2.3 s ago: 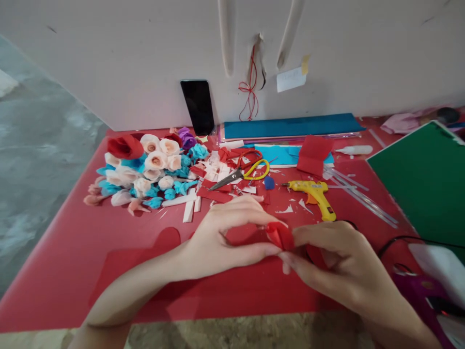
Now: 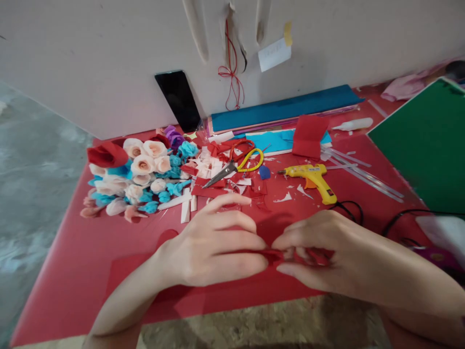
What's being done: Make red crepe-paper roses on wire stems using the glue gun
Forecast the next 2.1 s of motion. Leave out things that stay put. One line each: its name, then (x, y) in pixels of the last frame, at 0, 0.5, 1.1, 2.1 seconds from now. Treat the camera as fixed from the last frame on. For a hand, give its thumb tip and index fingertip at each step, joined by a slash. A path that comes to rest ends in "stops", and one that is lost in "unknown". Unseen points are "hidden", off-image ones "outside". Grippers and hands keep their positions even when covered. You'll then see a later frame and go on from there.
red crepe-paper rose on wire stem: (272, 255) (272, 253) (270, 253) (241, 252)
left hand: (266, 262)/(263, 263) (259, 258)/(265, 262) (257, 256)/(261, 261) (229, 260)/(233, 259)
right hand: (281, 264)/(275, 264) (284, 259)/(281, 269) (277, 261)/(269, 257) (317, 184)/(318, 177)

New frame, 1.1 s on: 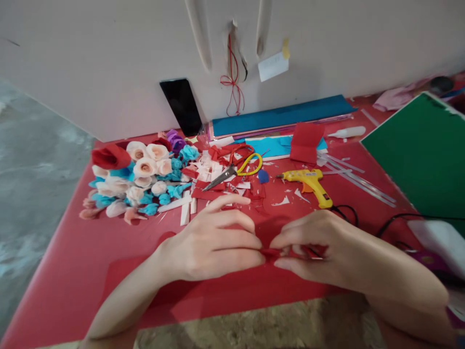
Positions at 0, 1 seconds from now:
red crepe-paper rose on wire stem: (269, 252) (242, 248)
left hand: (256, 254)/(261, 259) (231, 255)/(235, 255)
right hand: (275, 260)/(267, 256) (313, 188)/(315, 182)

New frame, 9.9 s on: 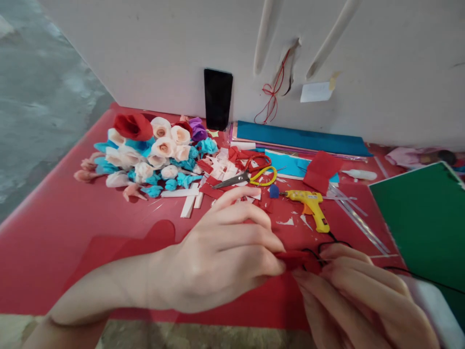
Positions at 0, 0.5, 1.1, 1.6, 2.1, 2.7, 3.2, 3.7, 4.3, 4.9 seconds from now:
red crepe-paper rose on wire stem: (292, 260) (292, 262) (291, 258) (291, 261) (290, 261) (296, 239) (292, 236) (288, 233) stops
left hand: (273, 262)/(276, 273) (271, 262)/(276, 272) (282, 261)/(277, 268) (277, 262)/(277, 274) (277, 262)/(279, 274) (286, 253)/(299, 235) (287, 245)/(311, 240) (285, 241)/(307, 231) (283, 236)/(295, 228) (288, 244)/(298, 242)

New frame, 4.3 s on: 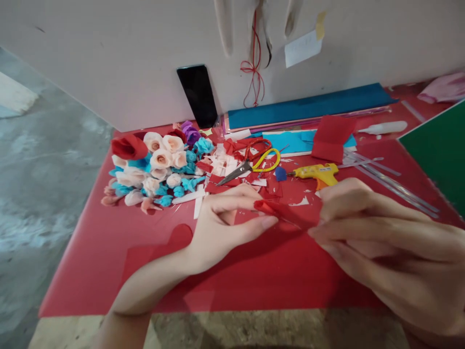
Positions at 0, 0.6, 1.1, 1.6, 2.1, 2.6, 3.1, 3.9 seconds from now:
left hand: (274, 221)/(278, 211) (281, 228)/(287, 224) (283, 229)/(290, 218) (275, 220)/(276, 212) (274, 220)/(277, 215) (274, 220)/(280, 215) (277, 221)/(280, 216) (282, 230)/(292, 222)
right hand: (318, 237)/(320, 246) (298, 227)/(298, 231) (303, 218)/(305, 224) (359, 188)/(357, 186) (336, 182)/(342, 221) (298, 189)/(322, 214) (318, 208)/(314, 212) (297, 228)/(298, 231)

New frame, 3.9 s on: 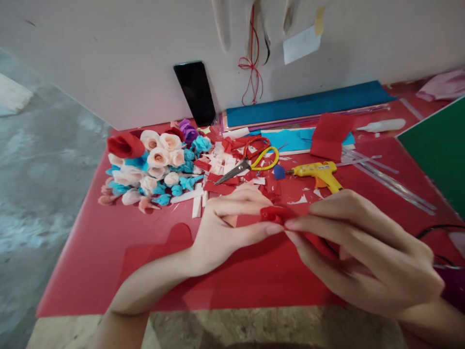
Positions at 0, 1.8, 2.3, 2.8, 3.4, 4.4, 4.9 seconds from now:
red crepe-paper rose on wire stem: (276, 215) (263, 210) (261, 211) (261, 221) (267, 229) (265, 227) (268, 223)
left hand: (280, 228)/(288, 219) (280, 226)/(276, 214) (278, 224)/(274, 211) (284, 238)/(278, 223) (284, 238)/(282, 230) (282, 233)/(285, 229) (287, 231)/(289, 223)

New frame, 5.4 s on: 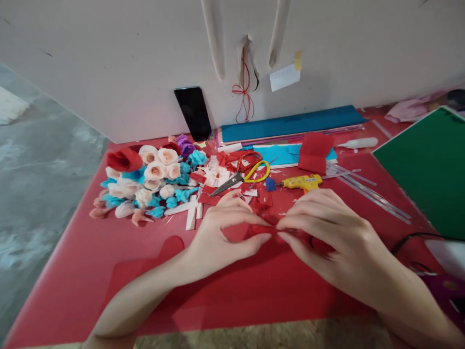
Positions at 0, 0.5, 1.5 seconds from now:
red crepe-paper rose on wire stem: (262, 230) (257, 226) (227, 217)
left hand: (269, 235)/(274, 231) (262, 226)/(267, 226) (230, 210)/(232, 209)
right hand: (288, 231)/(283, 235) (276, 227)/(274, 229) (314, 189)/(315, 184)

